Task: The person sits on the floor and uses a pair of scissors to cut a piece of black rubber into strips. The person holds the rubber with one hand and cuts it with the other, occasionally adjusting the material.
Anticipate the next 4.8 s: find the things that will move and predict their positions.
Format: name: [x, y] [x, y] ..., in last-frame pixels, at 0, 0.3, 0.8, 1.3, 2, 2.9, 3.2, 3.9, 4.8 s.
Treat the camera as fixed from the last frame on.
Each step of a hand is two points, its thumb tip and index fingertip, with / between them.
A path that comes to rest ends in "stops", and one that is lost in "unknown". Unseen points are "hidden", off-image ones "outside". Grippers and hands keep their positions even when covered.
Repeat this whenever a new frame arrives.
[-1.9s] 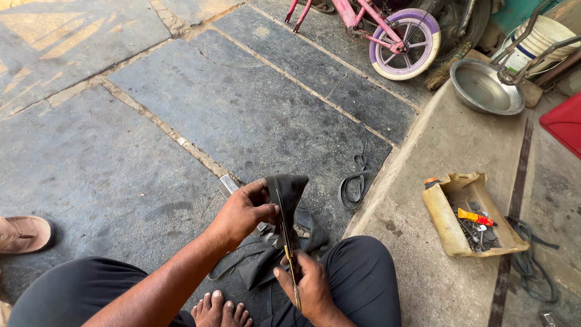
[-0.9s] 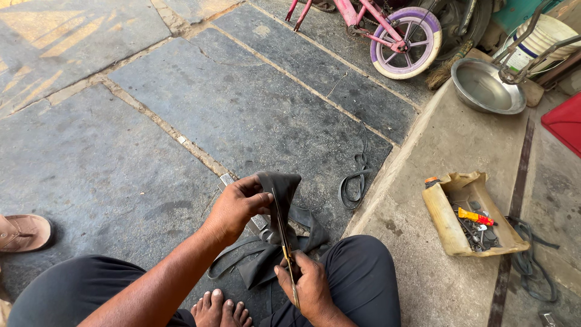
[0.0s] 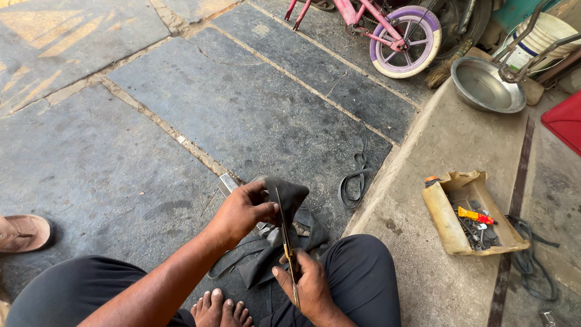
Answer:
wide black rubber tube piece: [286, 201] [283, 200] [286, 203] [284, 200] [282, 203] [277, 201] [274, 198] [274, 200] [280, 211]
left hand: [275, 205]/[281, 189] [274, 203]/[280, 188] [275, 209]/[282, 193] [273, 204]/[279, 193] [271, 196]/[269, 195] [268, 188]/[274, 198] [269, 188]/[274, 196] [271, 188]/[275, 196] [278, 197]/[281, 201]

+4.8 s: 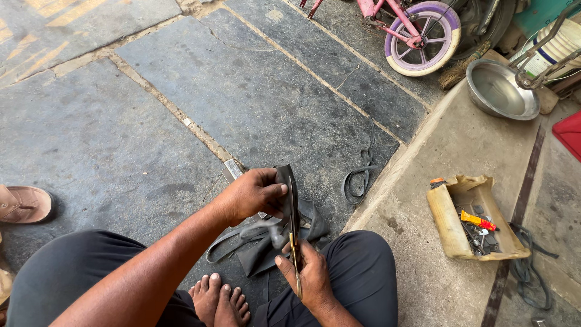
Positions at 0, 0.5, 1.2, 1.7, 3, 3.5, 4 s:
wide black rubber tube piece: [285, 200] [282, 201] [282, 209] [280, 219] [276, 228] stops
left hand: [285, 186]/[287, 191] [277, 173]/[280, 181] [280, 179]/[279, 187] [283, 189]/[283, 193] [283, 193]/[284, 202] [282, 192]/[282, 201] [286, 201]/[285, 208]

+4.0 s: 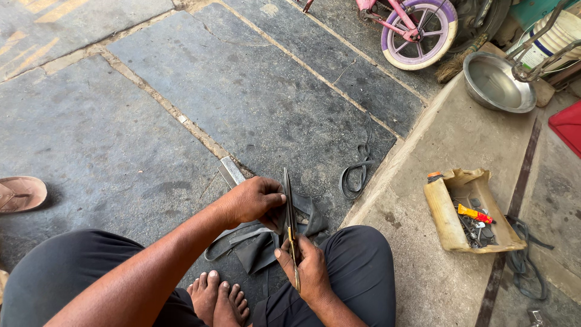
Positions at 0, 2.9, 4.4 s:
brass-handled scissors: [290, 232] [413, 277] hidden
wide black rubber tube piece: [272, 227] [298, 221] [314, 171]
thin black rubber strip: hidden [468, 111] [393, 146]
left hand: [283, 196]/[283, 204] [309, 176]/[308, 169] [306, 175]/[303, 168]
right hand: [276, 249]/[285, 252] [506, 84]/[513, 82] [331, 144]/[330, 145]

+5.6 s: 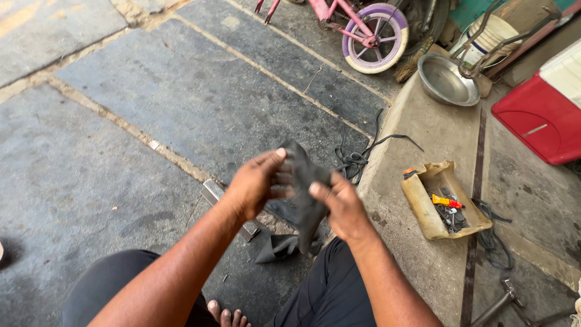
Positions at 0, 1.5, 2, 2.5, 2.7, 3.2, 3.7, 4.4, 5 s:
wide black rubber tube piece: [305, 189] [325, 177] [311, 185] [315, 182] [326, 173] [297, 190] [320, 186] [310, 194] [313, 193]
left hand: [285, 156]/[294, 159] [330, 216]/[324, 210] [300, 174]/[305, 170] [295, 166]/[301, 177] [324, 213]/[323, 212] [283, 157]/[289, 162] [313, 190]/[310, 180] [300, 184]/[305, 185] [306, 198]/[311, 188]
right hand: [313, 191]/[308, 180] [332, 157]/[327, 144] [347, 156]/[309, 163] [321, 179]/[315, 169] [331, 149]/[326, 135] [310, 204]/[295, 204] [323, 170]/[319, 162] [328, 180]/[313, 182] [319, 195]/[320, 189]

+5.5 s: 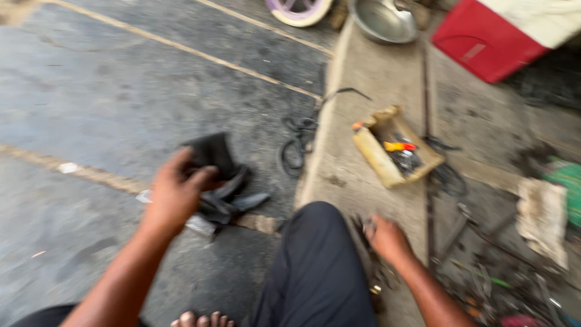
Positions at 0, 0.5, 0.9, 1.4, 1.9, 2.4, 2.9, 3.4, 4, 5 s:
brass-handled scissors: [372, 254] [363, 250] [361, 238] [277, 223] [237, 221] stops
wide black rubber tube piece: [216, 171] [212, 166] [202, 170] [194, 165] [214, 176] [213, 178] [213, 178] [213, 177] [211, 176] [221, 182]
left hand: [210, 169]/[205, 165] [201, 169]/[189, 165] [190, 168]/[190, 157] [191, 164]/[191, 144] [215, 184]/[217, 161] [208, 174]/[213, 166] [209, 174]/[213, 165] [208, 175]/[214, 162] [206, 173]/[211, 165] [216, 185]/[218, 173]
right hand: [363, 227]/[368, 218] [370, 274]/[375, 255] [360, 260]/[369, 250] [276, 256]/[277, 238] [230, 251]/[239, 234] [229, 249]/[240, 235] [229, 249]/[237, 235] [231, 245]/[239, 236] stops

